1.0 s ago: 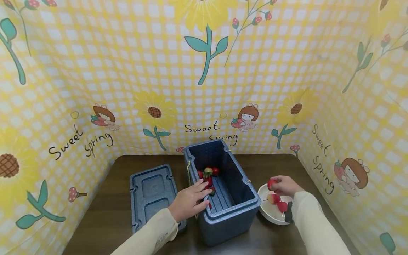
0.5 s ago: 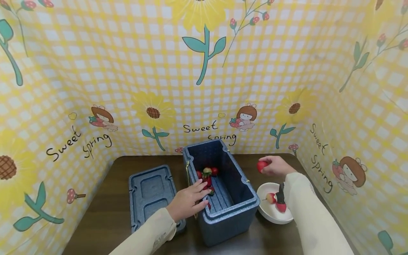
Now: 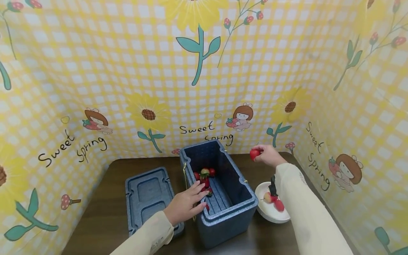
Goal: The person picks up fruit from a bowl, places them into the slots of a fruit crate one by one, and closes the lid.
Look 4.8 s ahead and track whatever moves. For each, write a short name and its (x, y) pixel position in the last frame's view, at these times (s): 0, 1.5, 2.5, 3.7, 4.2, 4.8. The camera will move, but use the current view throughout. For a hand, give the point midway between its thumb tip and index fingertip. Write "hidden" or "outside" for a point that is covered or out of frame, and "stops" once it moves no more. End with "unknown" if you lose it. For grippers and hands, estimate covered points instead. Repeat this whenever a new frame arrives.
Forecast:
red strawberry: (254, 154) (213, 152) (208, 157) hidden (228, 203) (228, 203)
right hand: (244, 155) (205, 153) (200, 158) (199, 163) (215, 150) (251, 152)

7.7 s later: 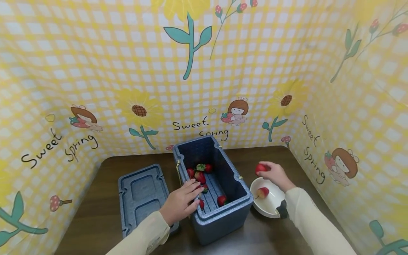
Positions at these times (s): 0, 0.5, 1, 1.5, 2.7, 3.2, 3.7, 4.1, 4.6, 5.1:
red strawberry: (261, 169) (247, 155) (232, 149) (225, 146) (201, 146) (199, 153) (199, 155) (213, 182) stops
right hand: (251, 169) (237, 154) (222, 149) (215, 145) (193, 145) (190, 153) (190, 154) (191, 154) (200, 147) (226, 149)

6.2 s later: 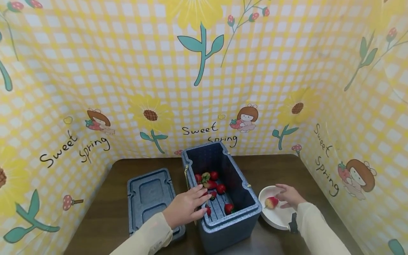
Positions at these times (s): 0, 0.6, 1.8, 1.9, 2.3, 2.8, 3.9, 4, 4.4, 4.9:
red and yellow strawberry: (272, 203) (270, 203) (270, 199) (270, 197) (267, 184) (258, 168) (230, 154) (227, 154) (210, 155) (204, 161)
right hand: (267, 190) (262, 201) (259, 199) (260, 196) (256, 183) (248, 167) (222, 153) (219, 153) (205, 155) (197, 161)

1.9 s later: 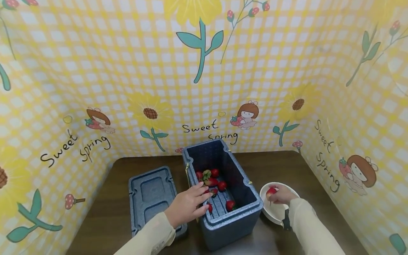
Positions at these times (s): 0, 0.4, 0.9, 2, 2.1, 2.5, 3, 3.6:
red and yellow strawberry: (271, 193) (268, 180) (259, 164) (232, 151) (229, 151) (212, 153) (205, 159) (208, 167)
right hand: (261, 192) (257, 179) (248, 163) (223, 151) (220, 150) (206, 152) (197, 158) (200, 167)

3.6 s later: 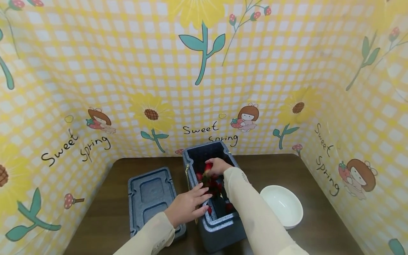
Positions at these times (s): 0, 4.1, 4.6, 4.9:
red and yellow strawberry: (208, 169) (211, 193) stops
blue foam crate lid: (154, 203) (146, 197) (136, 190) (143, 173)
left hand: (203, 199) (118, 216) unknown

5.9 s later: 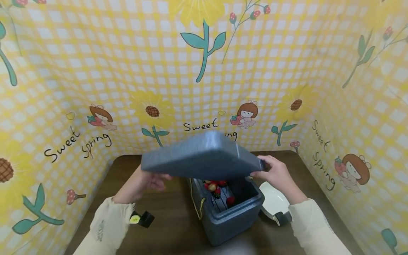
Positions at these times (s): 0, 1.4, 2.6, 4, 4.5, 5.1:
blue foam crate lid: (205, 157) (215, 139) (221, 172) stops
left hand: (160, 166) (188, 168) (196, 185) (199, 190) (211, 185) (225, 191)
right hand: (245, 166) (248, 163) (246, 175) (231, 171) (222, 173) (221, 174)

